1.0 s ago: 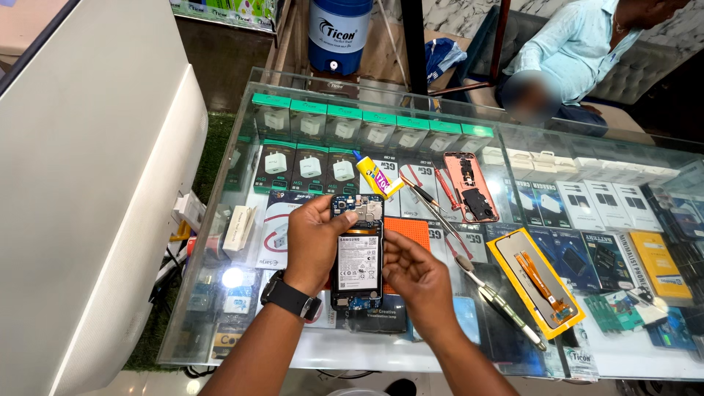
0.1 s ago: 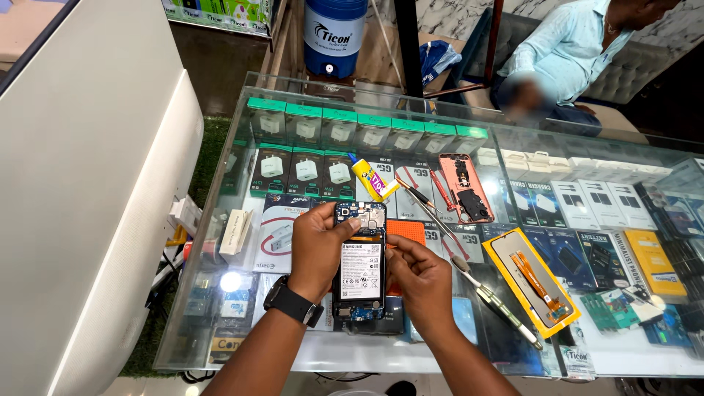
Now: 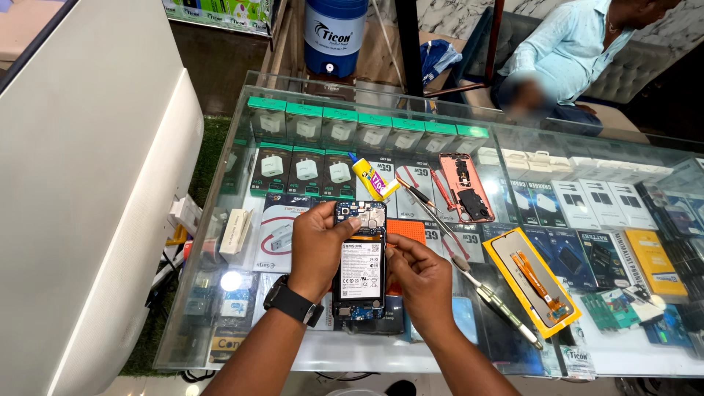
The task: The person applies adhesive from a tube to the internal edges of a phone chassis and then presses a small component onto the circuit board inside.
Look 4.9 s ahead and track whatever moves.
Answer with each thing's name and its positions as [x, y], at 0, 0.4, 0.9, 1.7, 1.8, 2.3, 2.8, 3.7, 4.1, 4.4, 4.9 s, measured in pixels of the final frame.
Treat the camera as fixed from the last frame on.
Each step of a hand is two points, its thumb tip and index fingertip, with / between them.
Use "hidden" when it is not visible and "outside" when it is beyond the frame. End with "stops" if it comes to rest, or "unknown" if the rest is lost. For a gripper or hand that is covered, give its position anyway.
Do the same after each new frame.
left hand: [357, 221]/[363, 213] [362, 223]/[366, 213] [361, 220]/[366, 209] [360, 218]/[364, 209] [360, 218]/[365, 209] [361, 220]/[365, 209] [364, 224]/[367, 211] [367, 225]/[370, 214] [370, 225]/[371, 211] [372, 227]/[370, 211] [373, 230]/[370, 221]
right hand: [390, 253]/[386, 238] [394, 249]/[386, 240] [397, 250]/[389, 238] [396, 247]/[387, 239] [396, 247]/[387, 239] [395, 246]/[384, 242] [396, 248]/[387, 249] [400, 243]/[387, 249] [400, 240]/[390, 252] stops

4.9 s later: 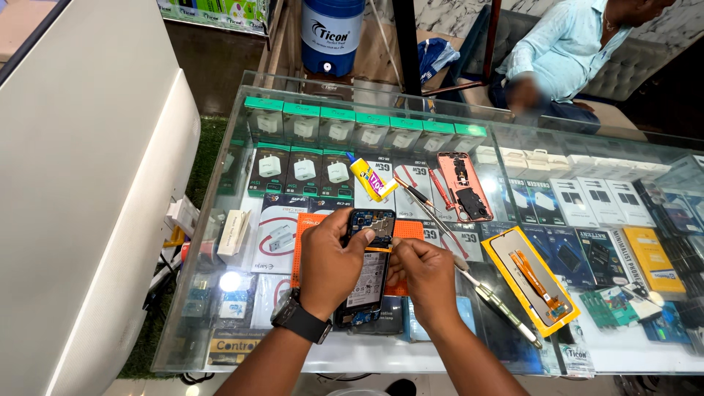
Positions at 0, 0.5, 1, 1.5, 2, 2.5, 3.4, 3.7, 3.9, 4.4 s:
opened Samsung phone chassis with battery: [366, 266] [364, 264] [363, 261] [352, 255] [345, 245] [347, 244] [350, 243] stops
left hand: [371, 230]/[367, 222] [363, 225]/[365, 214] [362, 224]/[364, 213] [346, 215]/[350, 203] [335, 204]/[338, 191] [338, 203]/[341, 191] [342, 202]/[345, 190] [341, 204]/[345, 191] [339, 201]/[342, 190] [330, 215]/[326, 203]
right hand: [396, 241]/[387, 256] [398, 239]/[386, 252] [395, 244]/[384, 246] [381, 263]/[377, 238] [376, 281]/[373, 238] [379, 288]/[376, 239] [382, 292]/[378, 242] [382, 293]/[378, 242] [385, 304]/[378, 246] [390, 274]/[381, 258]

